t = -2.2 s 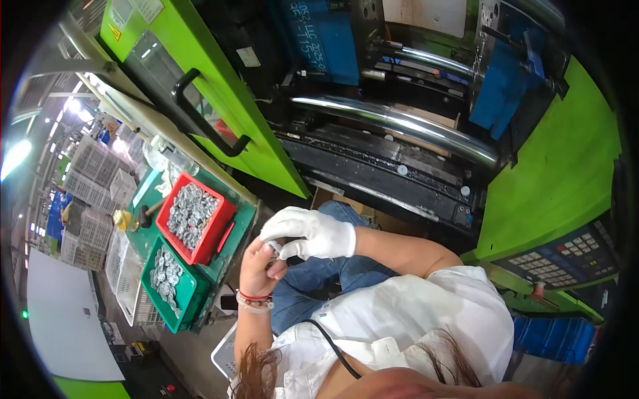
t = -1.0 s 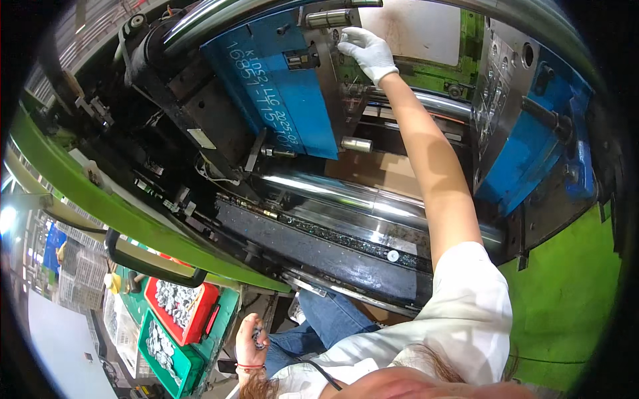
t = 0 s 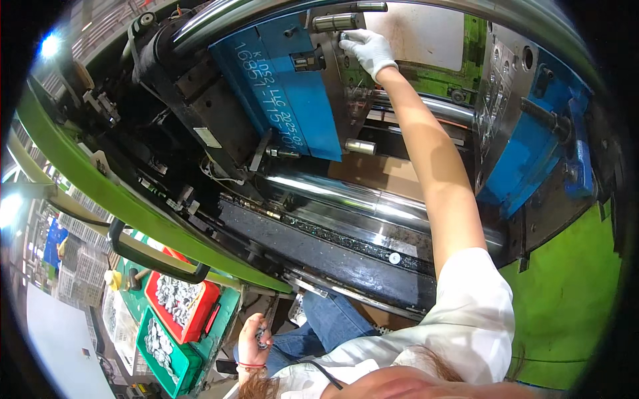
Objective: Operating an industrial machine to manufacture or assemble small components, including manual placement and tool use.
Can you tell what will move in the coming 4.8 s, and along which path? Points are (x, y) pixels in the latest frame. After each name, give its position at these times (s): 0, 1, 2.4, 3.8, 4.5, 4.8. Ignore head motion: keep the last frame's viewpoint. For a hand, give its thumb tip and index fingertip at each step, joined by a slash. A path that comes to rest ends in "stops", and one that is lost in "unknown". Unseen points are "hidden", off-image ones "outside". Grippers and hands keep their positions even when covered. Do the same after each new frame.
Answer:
handful of small grey round inserts: (262, 338) (273, 242) (290, 268) (270, 322) stops
small grey ribbed round insert: hidden (272, 221) (286, 222) (350, 61) stops
left hand: (254, 319)/(259, 316) (248, 210)/(265, 199) (271, 228)/(277, 226) (258, 301)/(269, 305) (262, 307)/(273, 308) (259, 305)/(275, 305)
right hand: (340, 43)/(342, 34) (287, 230)/(277, 213) (297, 232)/(284, 208) (349, 71)/(354, 57) (347, 61)/(353, 54) (346, 63)/(350, 57)

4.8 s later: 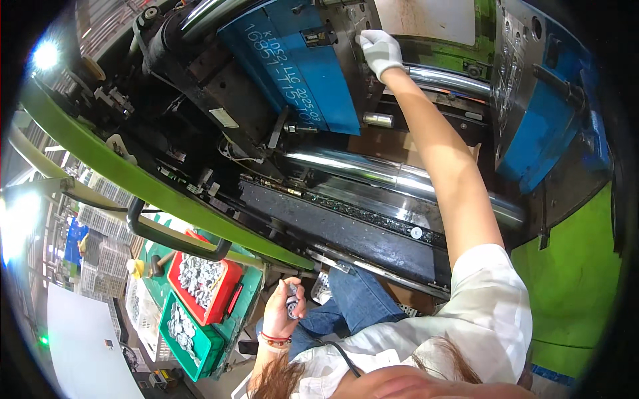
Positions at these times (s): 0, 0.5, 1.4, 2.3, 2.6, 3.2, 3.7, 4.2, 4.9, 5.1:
handful of small grey round inserts: (293, 302) (293, 296) (295, 279) (281, 317) (283, 315) (278, 317) (291, 309) (295, 271) (291, 273) (290, 273)
small grey ribbed round insert: hidden (307, 250) (292, 229) (373, 60) (371, 57) (367, 55) (369, 59) hidden hidden hidden
small grey ribbed round insert: hidden hidden hidden hidden hidden hidden hidden (279, 241) (285, 231) (293, 236)
left hand: (280, 282)/(296, 281) (311, 253)/(315, 239) (283, 238)/(302, 234) (273, 295)/(282, 290) (277, 293)/(285, 289) (272, 295)/(279, 292) (289, 295)/(290, 276) (267, 239)/(271, 213) (278, 237)/(289, 231) (284, 238)/(299, 236)
right hand: (358, 38)/(362, 33) (360, 60)/(353, 62) (302, 242)/(286, 215) (369, 67)/(373, 53) (367, 65)/(372, 52) (368, 60)/(373, 49) (368, 64)/(368, 58) (288, 259)/(286, 243) (288, 237)/(278, 208) (301, 245)/(281, 221)

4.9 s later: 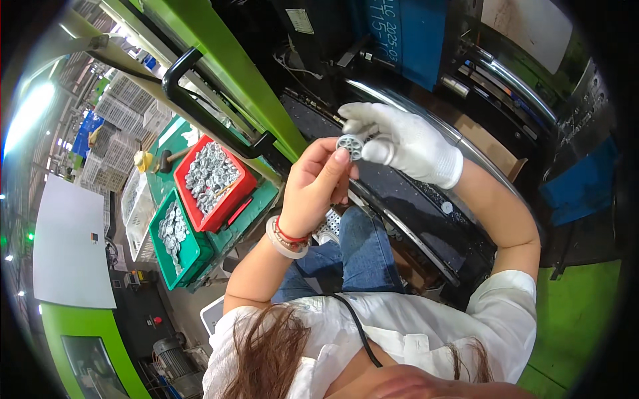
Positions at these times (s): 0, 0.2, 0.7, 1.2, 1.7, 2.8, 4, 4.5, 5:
handful of small grey round inserts: (337, 194) (337, 194) (325, 221) (283, 242) (282, 238) (281, 236) hidden hidden hidden
small grey ribbed round insert: (349, 147) (356, 154) (451, 40) (475, 24) (476, 26) (475, 23) hidden hidden hidden
small grey ribbed round insert: hidden hidden hidden hidden hidden hidden (332, 199) (347, 137) (359, 127)
left hand: (340, 150)/(350, 149) (346, 154)/(360, 158) (329, 187)/(351, 185) (278, 222)/(280, 211) (278, 218)/(278, 208) (276, 215)/(278, 207) (337, 200)/(343, 198) (356, 148)/(356, 131) (345, 126)/(353, 118)
right hand: (358, 152)/(347, 120) (367, 166)/(348, 134) (453, 43)/(454, 30) (470, 26)/(476, 21) (473, 27)/(477, 21) (470, 26)/(476, 20) (480, 37)/(476, 27) (364, 141)/(358, 128) (372, 150)/(359, 113)

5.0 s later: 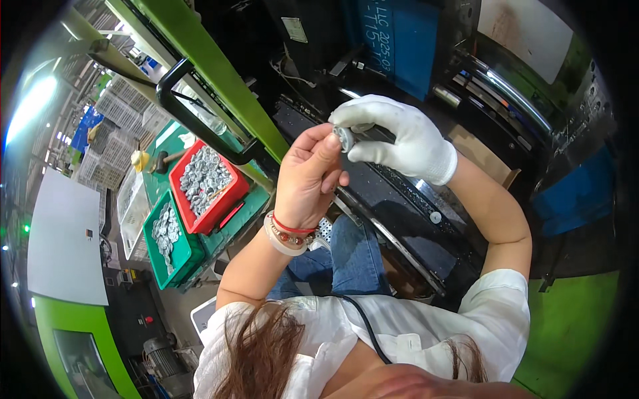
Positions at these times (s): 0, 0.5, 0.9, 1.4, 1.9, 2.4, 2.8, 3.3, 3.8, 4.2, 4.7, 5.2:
small grey ribbed round insert: (341, 138) (449, 37) (477, 17) (473, 16) (470, 13) (470, 16) hidden hidden hidden hidden hidden hidden
small grey ribbed round insert: hidden hidden (274, 249) (278, 243) (278, 242) (276, 246) (301, 231) (337, 189) (339, 141) (345, 149) (491, 9) outside
left hand: (328, 136)/(337, 128) (318, 162)/(339, 157) (275, 215)/(284, 215) (279, 211)/(287, 209) (279, 211)/(289, 209) (276, 214)/(284, 213) (300, 194)/(316, 195) (301, 132)/(339, 131) (329, 143)/(339, 134) (335, 153)/(340, 147) (198, 149)/(169, 135) (204, 124)/(204, 121)
right hand: (353, 160)/(341, 124) (449, 36)/(462, 16) (474, 18)/(481, 11) (470, 19)/(474, 12) (468, 15)/(473, 9) (470, 16)/(471, 16) (477, 13)/(471, 4) (347, 192)/(346, 174) (354, 141)/(344, 118) (355, 163)/(340, 130) (486, 6)/(492, 4) (473, 2)/outside

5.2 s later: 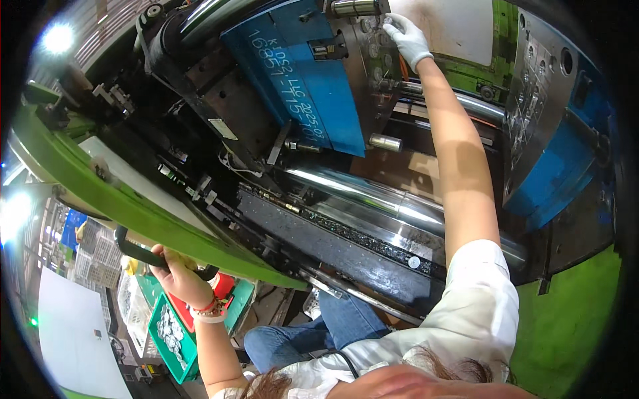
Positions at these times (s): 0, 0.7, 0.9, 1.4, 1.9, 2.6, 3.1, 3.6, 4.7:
left hand: (166, 249)/(166, 246) (168, 252)/(166, 245) (167, 251)/(165, 245) (167, 251)/(165, 245) (167, 251)/(165, 245) (189, 242)/(170, 225) (186, 336)/(184, 334) (204, 336)/(202, 331) (248, 336)/(248, 323)
right hand: (383, 26)/(386, 16) (382, 24)/(387, 12) (380, 21)/(385, 10) (378, 20)/(383, 15) (379, 22)/(382, 18) (396, 63)/(403, 50) (340, 287)/(335, 279) (322, 309)/(319, 304) (268, 327)/(270, 320)

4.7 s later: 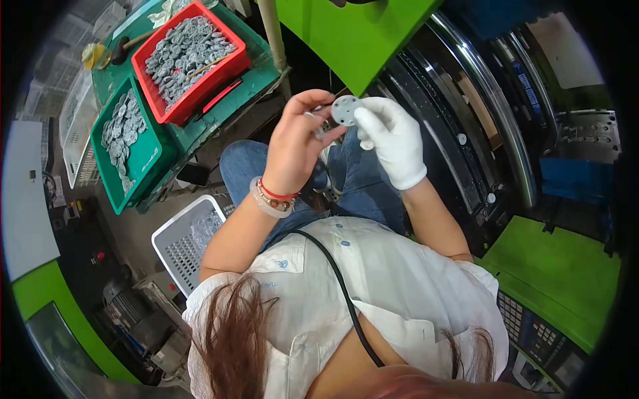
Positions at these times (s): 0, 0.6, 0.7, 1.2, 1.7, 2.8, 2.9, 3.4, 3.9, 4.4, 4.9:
flat grey disc with holes: (346, 110) (362, 118) (366, 120) (528, 69) (517, 32) (513, 28) (514, 29) (514, 28) hidden hidden hidden
flat grey disc with holes: (316, 124) hidden hidden hidden hidden hidden hidden hidden (321, 105) (404, 83) (412, 92)
left hand: (317, 117)/(324, 98) (343, 118)/(350, 125) (347, 121)/(353, 129) (290, 115)/(298, 114) (217, 137)/(218, 137) (221, 133)/(222, 136) (221, 132)/(223, 135) (224, 129)/(225, 132) (294, 73)/(328, 67) (393, 96)/(394, 73) (400, 89)/(410, 90)
right hand: (357, 114)/(354, 108) (378, 130)/(367, 92) (375, 137)/(366, 97) (527, 72)/(533, 64) (513, 35)/(520, 31) (514, 29)/(514, 26) (514, 29)/(514, 26) (513, 33)/(512, 26) (429, 98)/(429, 69) (417, 91)/(407, 81) (418, 112)/(410, 70)

